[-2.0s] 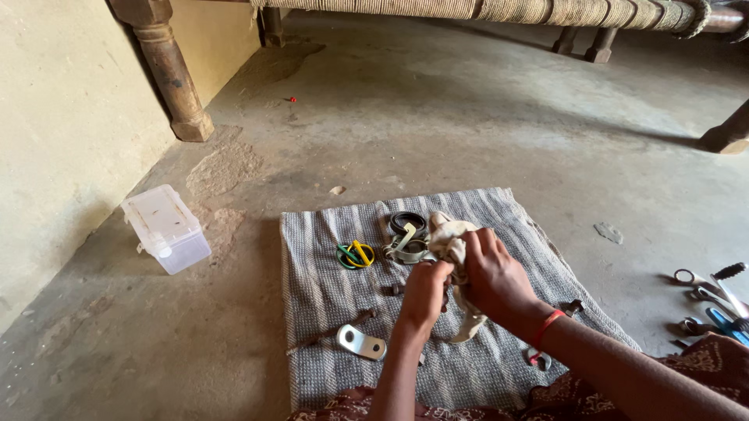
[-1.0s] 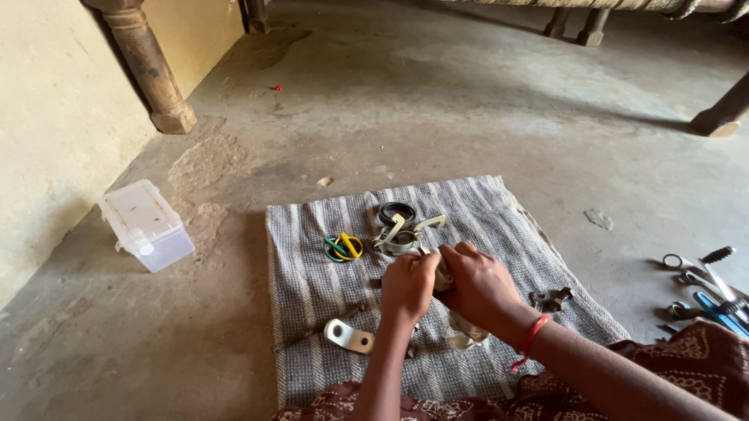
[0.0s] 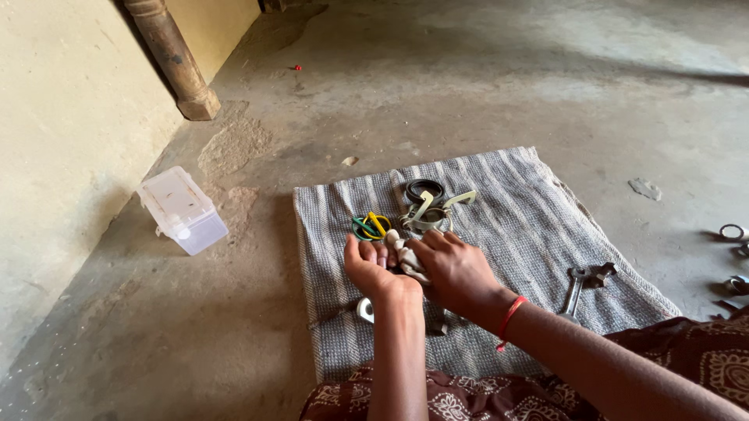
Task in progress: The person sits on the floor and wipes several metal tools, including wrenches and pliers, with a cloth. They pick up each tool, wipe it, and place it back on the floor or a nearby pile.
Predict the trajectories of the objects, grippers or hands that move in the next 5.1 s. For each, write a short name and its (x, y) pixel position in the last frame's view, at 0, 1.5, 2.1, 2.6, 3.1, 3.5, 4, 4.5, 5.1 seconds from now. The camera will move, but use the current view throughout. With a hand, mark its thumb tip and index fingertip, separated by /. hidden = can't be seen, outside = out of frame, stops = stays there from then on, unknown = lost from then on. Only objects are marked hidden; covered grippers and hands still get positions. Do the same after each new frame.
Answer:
beige wiping cloth: (407, 257) (460, 298) (452, 282) (453, 289) (452, 295) (450, 288) (432, 248) (418, 254) (410, 268)
large silver open-ended wrench: hidden hidden hidden hidden hidden hidden (403, 251) (395, 249) (390, 259)
left hand: (350, 237)/(365, 265) (411, 218)/(406, 249) (412, 218)/(405, 250) (421, 220)/(412, 252) (421, 221)/(412, 252) (416, 221)/(410, 252) (379, 206)/(378, 241) (349, 214)/(353, 247) (357, 216)/(357, 246)
right hand: (409, 276)/(416, 249) (456, 278)/(443, 260) (450, 295)/(451, 257) (447, 309)/(451, 261) (442, 316)/(450, 284) (441, 302)/(458, 276) (441, 273)/(438, 232) (436, 272)/(426, 233) (431, 297)/(418, 243)

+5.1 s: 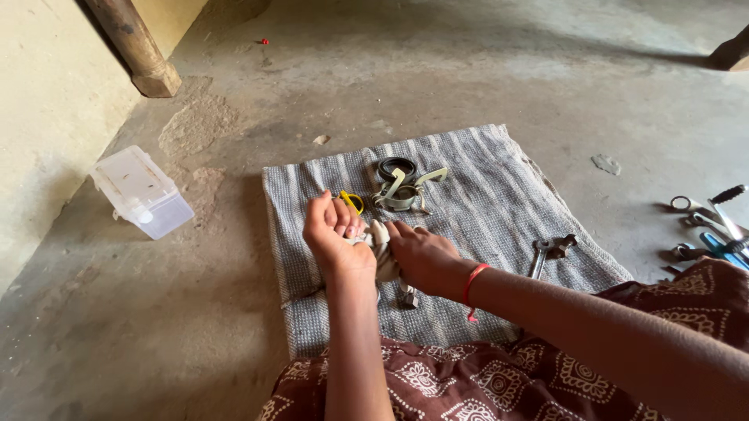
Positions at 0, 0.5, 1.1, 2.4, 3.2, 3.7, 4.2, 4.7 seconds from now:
beige wiping cloth: (383, 249) (382, 249) (390, 249) (432, 241) (519, 246) (410, 189) (369, 224) (399, 245)
large silver open-ended wrench: (360, 240) (359, 240) (357, 240) (385, 226) (371, 234) (354, 239) (363, 240) (372, 240)
left hand: (326, 195)/(326, 227) (327, 196)/(327, 229) (341, 193)/(337, 227) (312, 197)/(327, 228) (298, 203)/(313, 232) (308, 196)/(323, 228) (314, 206)/(337, 197) (321, 199)/(339, 234)
right hand: (404, 278)/(391, 224) (392, 278)/(390, 229) (408, 264)/(394, 224) (460, 225)/(446, 222) (509, 190)/(540, 214) (441, 202)/(436, 153) (384, 260)/(370, 210) (418, 262)/(408, 219)

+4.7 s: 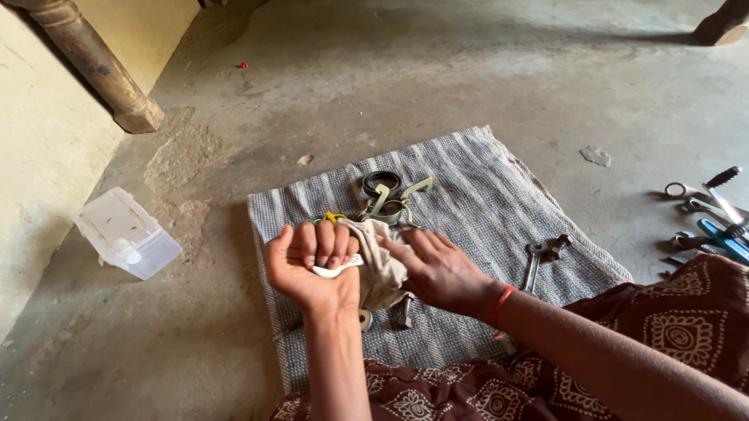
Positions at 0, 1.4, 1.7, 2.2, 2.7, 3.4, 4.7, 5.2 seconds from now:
beige wiping cloth: (378, 263) (488, 264) (540, 273) (573, 273) (725, 216) outside outside outside
large silver open-ended wrench: (344, 265) (444, 224) (474, 225) (516, 201) (695, 119) outside outside outside
left hand: (285, 229)/(309, 263) (379, 228)/(403, 265) (415, 234)/(421, 265) (449, 208)/(446, 228) (595, 127)/(594, 146) outside outside/(732, 249) (748, 311)/(723, 250)
right hand: (400, 278)/(383, 236) (486, 200)/(476, 210) (517, 212)/(510, 218) (564, 209)/(544, 212) (738, 151)/(711, 153) outside outside outside

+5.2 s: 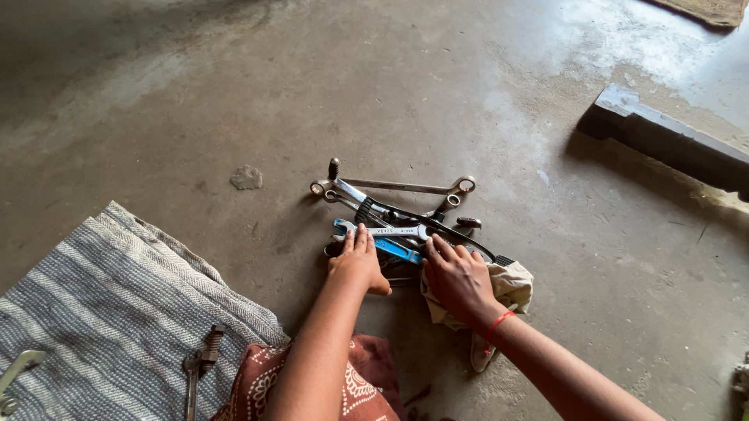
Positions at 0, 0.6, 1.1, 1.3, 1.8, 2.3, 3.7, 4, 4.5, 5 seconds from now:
beige wiping cloth: (503, 290) (499, 293) (467, 303) (457, 307) (345, 314) (275, 317) (190, 373) (35, 411) outside outside
large silver open-ended wrench: (390, 232) (388, 233) (384, 234) (385, 226) (364, 247) (328, 282) stops
smaller steel open-ended wrench: (192, 389) (192, 389) (192, 389) (192, 389) (192, 389) (192, 389) outside outside outside outside
left hand: (387, 292)/(366, 230) (385, 296)/(368, 232) (380, 280)/(374, 232) (348, 292)/(353, 241) (245, 322)/(238, 287) (194, 386)/(194, 379) outside outside outside outside
right hand: (427, 263)/(430, 241) (427, 271)/(421, 238) (422, 266)/(423, 250) (421, 254)/(429, 252) (295, 264)/(296, 235) (219, 358)/(193, 337) (124, 349)/(138, 336) outside outside outside

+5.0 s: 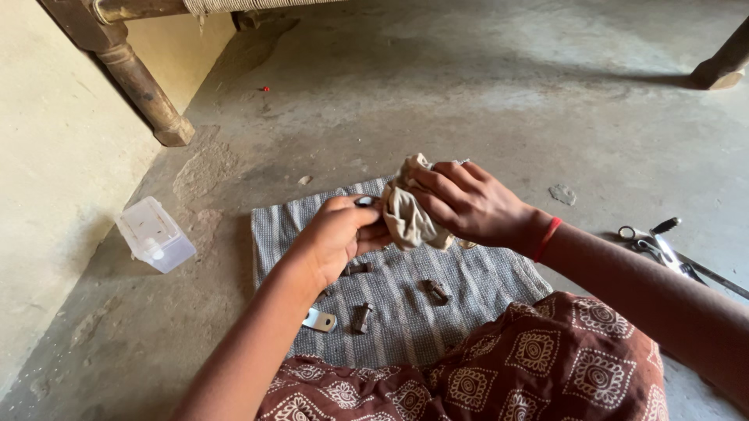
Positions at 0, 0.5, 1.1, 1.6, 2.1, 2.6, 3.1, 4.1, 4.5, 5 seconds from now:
beige wiping cloth: (410, 213) (412, 226) (415, 249) (430, 242) (417, 261) (432, 227) (422, 262) (442, 267) (422, 300) (437, 270)
smaller steel open-ended wrench: (372, 203) (375, 231) (425, 173) (386, 211) (431, 177) (393, 209) (433, 175) (404, 240) (379, 244) (403, 252)
left hand: (380, 209)/(390, 208) (381, 245)/(395, 250) (382, 225)/(395, 236) (376, 224)/(381, 237) (382, 241)/(393, 241) (381, 218)/(387, 250) (395, 221)/(411, 235) (398, 243)/(393, 278) (391, 246)/(392, 268) (406, 247)/(391, 284)
right hand: (432, 213)/(417, 185) (427, 242)/(420, 173) (425, 247)/(415, 198) (432, 218)/(427, 176) (426, 256)/(413, 204) (444, 213)/(439, 168) (428, 248)/(419, 195) (442, 246)/(437, 206) (430, 273)/(424, 229) (440, 246)/(435, 205)

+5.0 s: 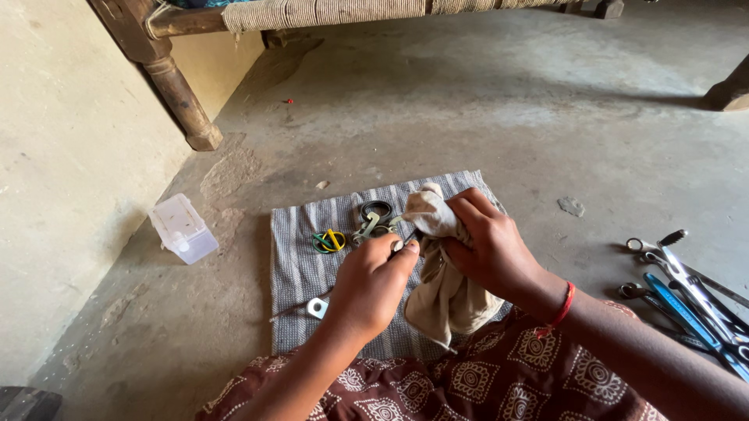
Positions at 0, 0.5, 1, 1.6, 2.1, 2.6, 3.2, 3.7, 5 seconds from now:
beige wiping cloth: (442, 267) (427, 296) (422, 286) (377, 319) (373, 318) (379, 315) (386, 322) (376, 320) (326, 275)
smaller steel open-ended wrench: (411, 239) (382, 230) (365, 252) (347, 264) (337, 271) (343, 275) (351, 280) (344, 279) (333, 244)
left hand: (414, 243)/(400, 277) (396, 223)/(395, 259) (370, 247)/(372, 283) (336, 274)/(344, 285) (342, 272)/(353, 289) (344, 272)/(351, 289) (356, 278)/(364, 297) (350, 276)/(356, 293) (280, 262)/(304, 249)
right hand: (446, 245)/(441, 207) (429, 265)/(423, 220) (416, 268)/(410, 235) (356, 294)/(342, 263) (353, 290)/(344, 261) (354, 283)/(351, 262) (365, 297)/(363, 271) (379, 291)/(373, 270) (310, 293)/(295, 259)

